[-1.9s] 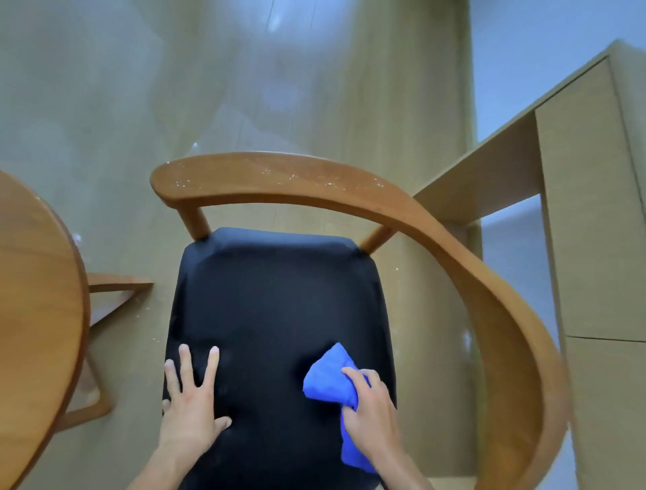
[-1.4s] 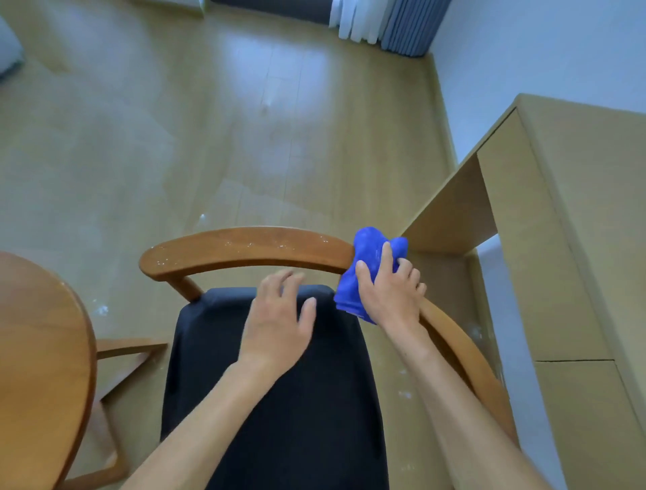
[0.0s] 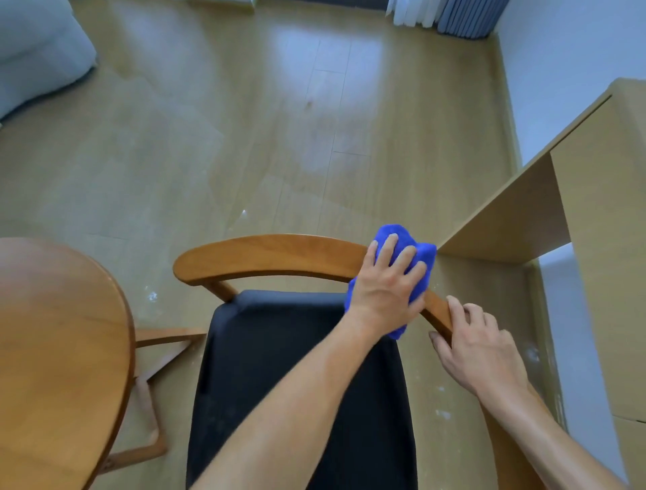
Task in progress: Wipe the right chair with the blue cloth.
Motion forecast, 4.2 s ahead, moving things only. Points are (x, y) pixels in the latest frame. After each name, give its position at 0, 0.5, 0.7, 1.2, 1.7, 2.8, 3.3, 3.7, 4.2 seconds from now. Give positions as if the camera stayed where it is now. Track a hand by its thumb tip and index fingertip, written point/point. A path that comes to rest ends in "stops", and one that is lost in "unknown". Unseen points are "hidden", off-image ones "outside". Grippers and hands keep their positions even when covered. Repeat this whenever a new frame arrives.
blue cloth: (396, 271) (219, 250) (366, 254) (209, 259) (388, 265) (271, 441) (231, 475) (256, 334) outside
left hand: (416, 292)/(407, 274) (238, 250)/(225, 235) (392, 273)/(379, 255) (216, 247)/(211, 230) (398, 285)/(391, 270) (248, 448)/(248, 415) (176, 460)/(197, 448) (160, 467)/(192, 459) (197, 467)/(192, 455)
right hand: (430, 329)/(453, 299) (430, 328)/(454, 293) (436, 334)/(456, 295) (441, 331)/(451, 306) (439, 333)/(451, 310) (280, 445)/(292, 412) (230, 485)/(219, 461) (262, 336)/(246, 318) outside

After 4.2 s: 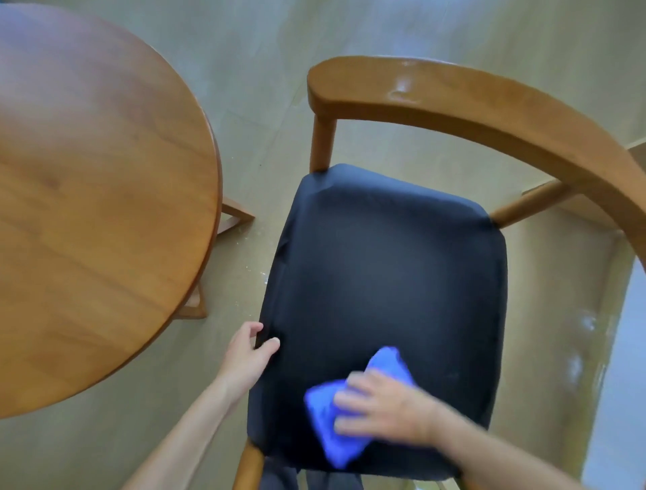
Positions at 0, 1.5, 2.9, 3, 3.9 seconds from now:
blue cloth: (351, 406) (377, 472) outside outside outside
left hand: (274, 335)/(265, 322) (282, 361)/(279, 329) outside outside outside
right hand: (362, 400)/(349, 411) (391, 471)/(360, 463) outside outside outside

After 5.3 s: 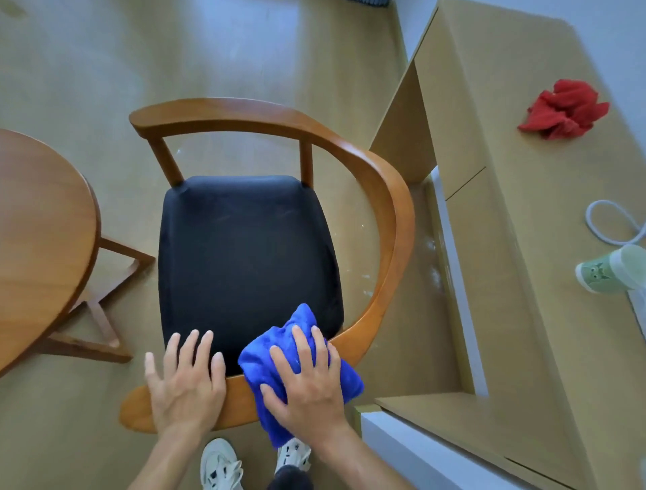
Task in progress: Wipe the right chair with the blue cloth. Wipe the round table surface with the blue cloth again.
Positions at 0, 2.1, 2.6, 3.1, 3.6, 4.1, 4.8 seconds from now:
blue cloth: (295, 370) (207, 161) outside hidden hidden hidden hidden
left hand: (212, 357)/(205, 344) (212, 274)/(209, 273) outside unknown
right hand: (266, 381)/(278, 351) (210, 167)/(214, 127) outside unknown

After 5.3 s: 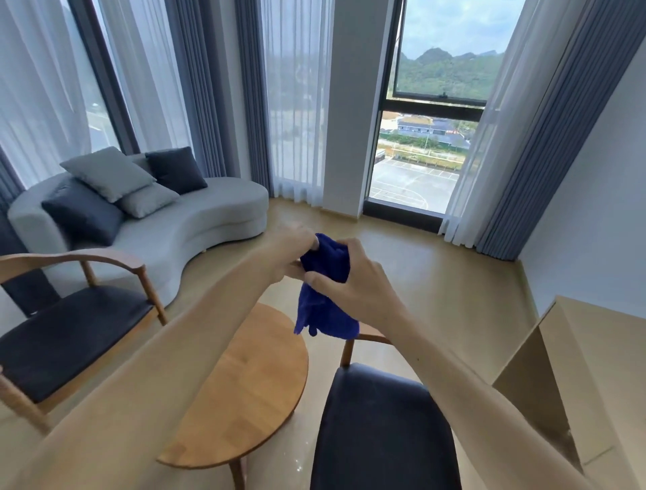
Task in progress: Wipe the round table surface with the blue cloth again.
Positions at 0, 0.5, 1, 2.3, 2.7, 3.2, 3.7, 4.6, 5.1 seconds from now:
blue cloth: (327, 288) (263, 320) (138, 313) (213, 352) (205, 369) (248, 387) (216, 425) (224, 360) (178, 351)
left hand: (310, 249)/(322, 246) (272, 282)/(261, 266) (139, 259)/(129, 262) (178, 337)/(185, 333) (172, 340)/(180, 333) (173, 340)/(183, 331) (174, 343)/(182, 331) (173, 338)/(181, 330) (198, 359)/(199, 347)
right hand: (312, 271)/(329, 245) (271, 300)/(271, 261) (126, 318)/(151, 272) (204, 372)/(211, 357) (195, 369)/(211, 355) (244, 375)/(264, 379) (211, 424)/(230, 414) (217, 351)/(236, 350) (227, 369)/(243, 364)

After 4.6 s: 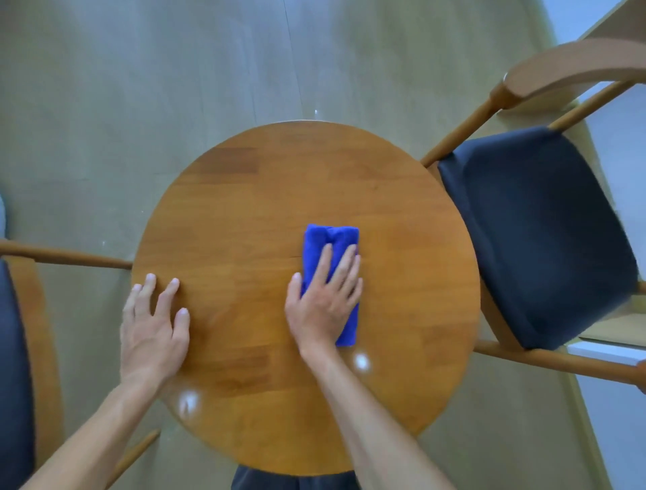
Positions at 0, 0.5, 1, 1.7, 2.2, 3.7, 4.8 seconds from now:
blue cloth: (331, 281) (227, 326) (223, 321) (182, 313) (305, 245) (400, 253) (439, 369)
left hand: (179, 309)/(172, 282) (284, 311)/(251, 288) (259, 307)/(225, 271) (209, 298)/(196, 266) (193, 264)/(171, 246) (187, 287)/(158, 268) (176, 289)/(157, 263)
right hand: (303, 276)/(335, 251) (342, 286)/(351, 259) (350, 284)/(356, 257) (350, 284)/(357, 255) (257, 242)/(294, 215) (370, 243)/(395, 225) (425, 373)/(434, 347)

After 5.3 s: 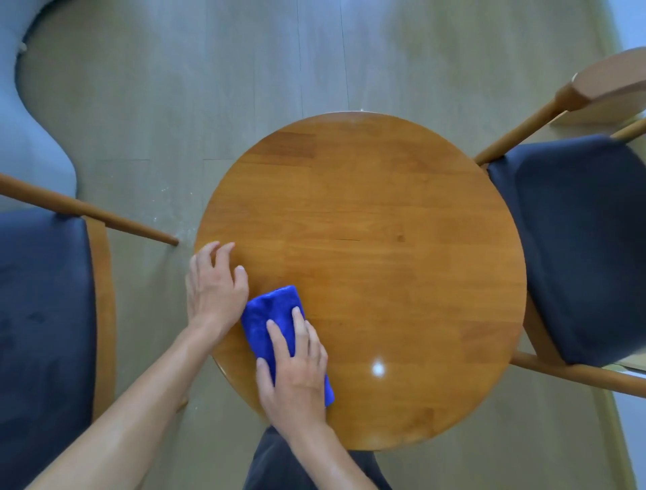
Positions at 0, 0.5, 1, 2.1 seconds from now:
blue cloth: (285, 341) (278, 348) (287, 351) (382, 257)
left hand: (235, 266)/(230, 247) (250, 313)/(252, 305) (225, 352)/(265, 315) (318, 197)/(319, 186)
right hand: (256, 367)/(268, 328) (261, 362)/(289, 325) (306, 368)/(307, 318) (445, 227)/(439, 200)

